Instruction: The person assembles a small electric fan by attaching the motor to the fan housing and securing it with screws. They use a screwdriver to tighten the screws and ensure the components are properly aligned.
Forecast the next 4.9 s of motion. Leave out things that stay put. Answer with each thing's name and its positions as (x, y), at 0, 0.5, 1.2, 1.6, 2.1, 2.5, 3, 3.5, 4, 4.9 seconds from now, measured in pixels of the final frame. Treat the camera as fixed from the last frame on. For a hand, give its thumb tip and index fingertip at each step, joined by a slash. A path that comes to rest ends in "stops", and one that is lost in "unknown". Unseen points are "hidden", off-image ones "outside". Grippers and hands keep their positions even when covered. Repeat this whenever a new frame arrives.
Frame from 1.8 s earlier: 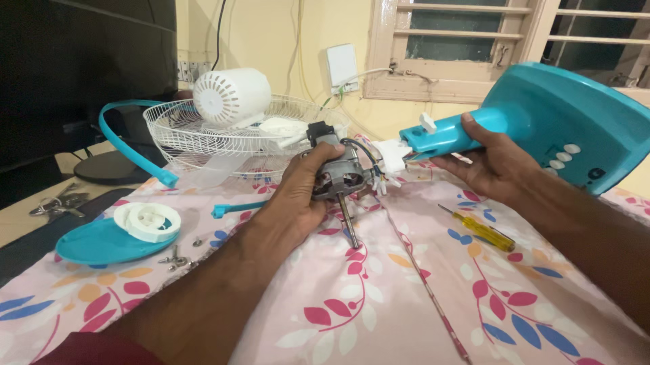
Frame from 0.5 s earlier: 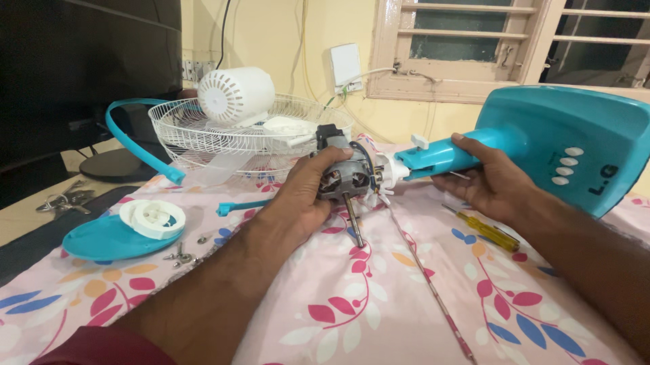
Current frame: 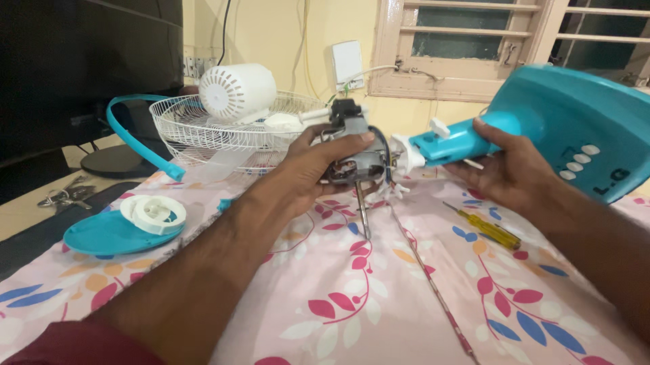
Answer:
grey fan motor with black gearbox: (354, 152) (383, 134) (369, 165) (382, 189) (374, 189) (363, 188) (362, 183) (366, 179) (361, 180) (351, 179)
teal fan base with neck: (548, 132) (560, 108) (541, 107) (554, 109) (561, 118) (517, 133) (519, 140) (510, 129) (519, 141) (519, 141)
left hand: (365, 140)/(343, 127) (400, 175)/(377, 98) (358, 203)/(368, 125) (355, 207)/(396, 162) (357, 200)/(391, 167) (341, 194)/(375, 159) (326, 175)/(332, 139) (351, 149)/(345, 189) (349, 149)/(358, 179) (338, 150)/(339, 160)
right hand: (477, 122)/(470, 133) (501, 105)/(479, 110) (494, 88)/(471, 101) (531, 90)/(486, 105) (521, 112)/(489, 118) (520, 142)/(482, 129) (502, 151)/(501, 169) (484, 140)/(505, 146) (395, 142)/(390, 130) (389, 188)/(380, 179)

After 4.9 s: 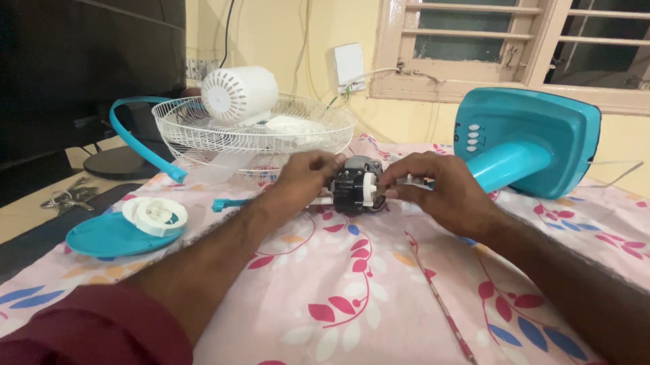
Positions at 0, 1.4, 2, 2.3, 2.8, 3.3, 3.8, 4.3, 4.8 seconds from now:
left hand: (343, 157)/(343, 166) (362, 219)/(372, 177) (355, 216)/(368, 180) (360, 202)/(367, 172) (358, 199)/(366, 170) (351, 219)/(366, 185) (352, 224)/(368, 186) (356, 211)/(369, 181) (359, 215)/(366, 183)
right hand: (393, 195)/(384, 185) (389, 199)/(379, 189) (385, 197)/(374, 184) (383, 197)/(380, 185) (383, 185)/(379, 176) (387, 202)/(385, 192) (386, 202)/(383, 193) (385, 199)/(382, 190) (385, 197)/(382, 189)

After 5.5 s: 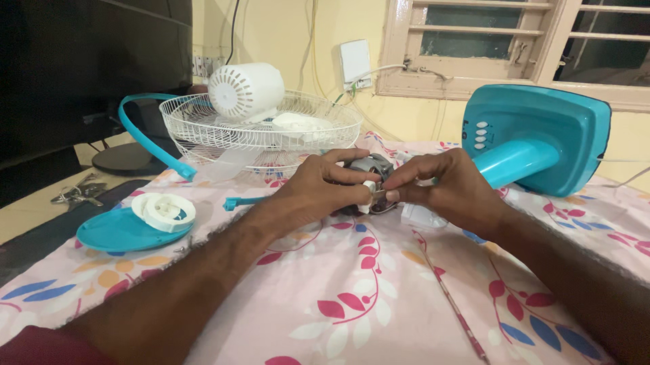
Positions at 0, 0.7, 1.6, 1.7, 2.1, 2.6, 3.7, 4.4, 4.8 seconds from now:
left hand: (368, 201)/(375, 182) (386, 179)/(379, 165) (389, 196)/(372, 160) (388, 197)/(373, 165) (386, 194)/(381, 178) (384, 197)/(382, 179) (384, 207)/(381, 180) (373, 192)/(377, 175) (359, 195)/(365, 179)
right hand: (392, 197)/(385, 189) (389, 176)/(388, 167) (394, 193)/(389, 186) (393, 192)/(387, 186) (392, 192)/(388, 185) (389, 193)/(388, 187) (269, 160)/(264, 150) (202, 214)/(197, 209) (402, 132)/(396, 140)

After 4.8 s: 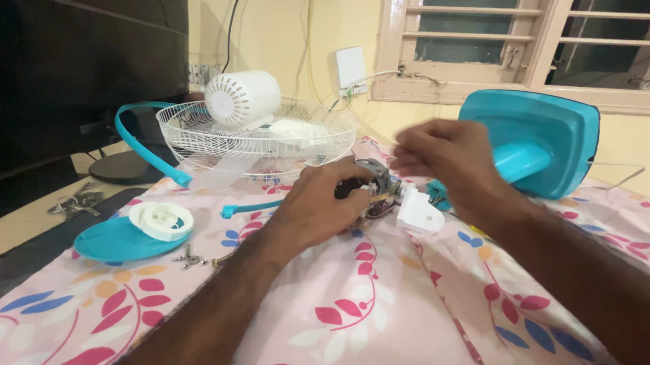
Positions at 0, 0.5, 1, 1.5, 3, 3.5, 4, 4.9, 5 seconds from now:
yellow screwdriver: (479, 232) (479, 232) (479, 232) (479, 232) (479, 232) (479, 232) (503, 224) (534, 214) (510, 199)
small metal screw: hidden (409, 180) (398, 183) (386, 196) (381, 199) stops
left hand: (363, 197)/(369, 181) (374, 203)/(356, 162) (374, 208)/(360, 173) (378, 208)/(358, 172) (380, 210)/(358, 172) (379, 208)/(357, 170) (382, 207)/(357, 169) (373, 209)/(356, 172) (374, 210)/(356, 170)
right hand: (406, 134)/(400, 142) (420, 167)/(409, 170) (408, 180)/(399, 175) (402, 194)/(391, 192) (385, 207)/(386, 208) (386, 206)/(383, 209) (398, 192)/(395, 198) (528, 210)/(549, 227) (512, 195)/(515, 201)

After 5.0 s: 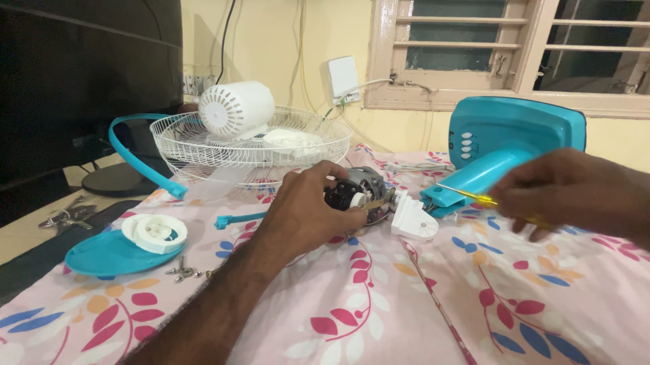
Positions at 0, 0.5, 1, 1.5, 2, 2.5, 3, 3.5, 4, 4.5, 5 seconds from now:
yellow screwdriver: (493, 204) (427, 212) (409, 208) (399, 173) (388, 146) (406, 173) (409, 193) (400, 213) (400, 216) (413, 211) (410, 209)
left hand: (360, 219)/(342, 180) (358, 214)/(349, 191) (354, 215)/(341, 190) (353, 210)/(351, 197) (354, 218)/(352, 206) (351, 217)/(358, 203) (351, 216)/(357, 198) (351, 216)/(356, 199) (349, 216)/(356, 198) (349, 215)/(354, 194) (346, 207)/(353, 194)
right hand: (495, 199)/(498, 205) (425, 222)/(427, 212) (398, 217)/(410, 215) (392, 176)/(400, 170) (392, 153)/(400, 151) (410, 183)/(417, 181) (410, 202)/(418, 198) (405, 219)/(416, 219) (406, 221)/(417, 223) (405, 211)/(413, 211) (390, 205)/(407, 212)

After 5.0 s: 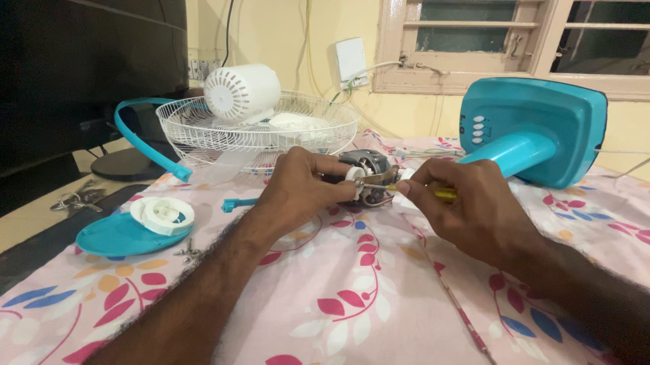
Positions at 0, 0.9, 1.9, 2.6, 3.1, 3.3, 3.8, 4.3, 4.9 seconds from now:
yellow screwdriver: (418, 191) (414, 198) (415, 193) (415, 197) (396, 194) (408, 194) (394, 198) (406, 203) (405, 203)
left hand: (352, 190)/(359, 178) (354, 195)/(357, 180) (355, 195)/(360, 179) (352, 195)/(359, 179) (353, 195)/(360, 178) (357, 203)/(363, 185) stops
right hand: (398, 189)/(414, 196) (400, 205)/(408, 190) (395, 200)/(412, 191) (399, 205)/(411, 188) (396, 195)/(410, 204) (396, 195)/(409, 195) (392, 196)/(397, 194) (396, 213)/(402, 198) (395, 215)/(409, 193)

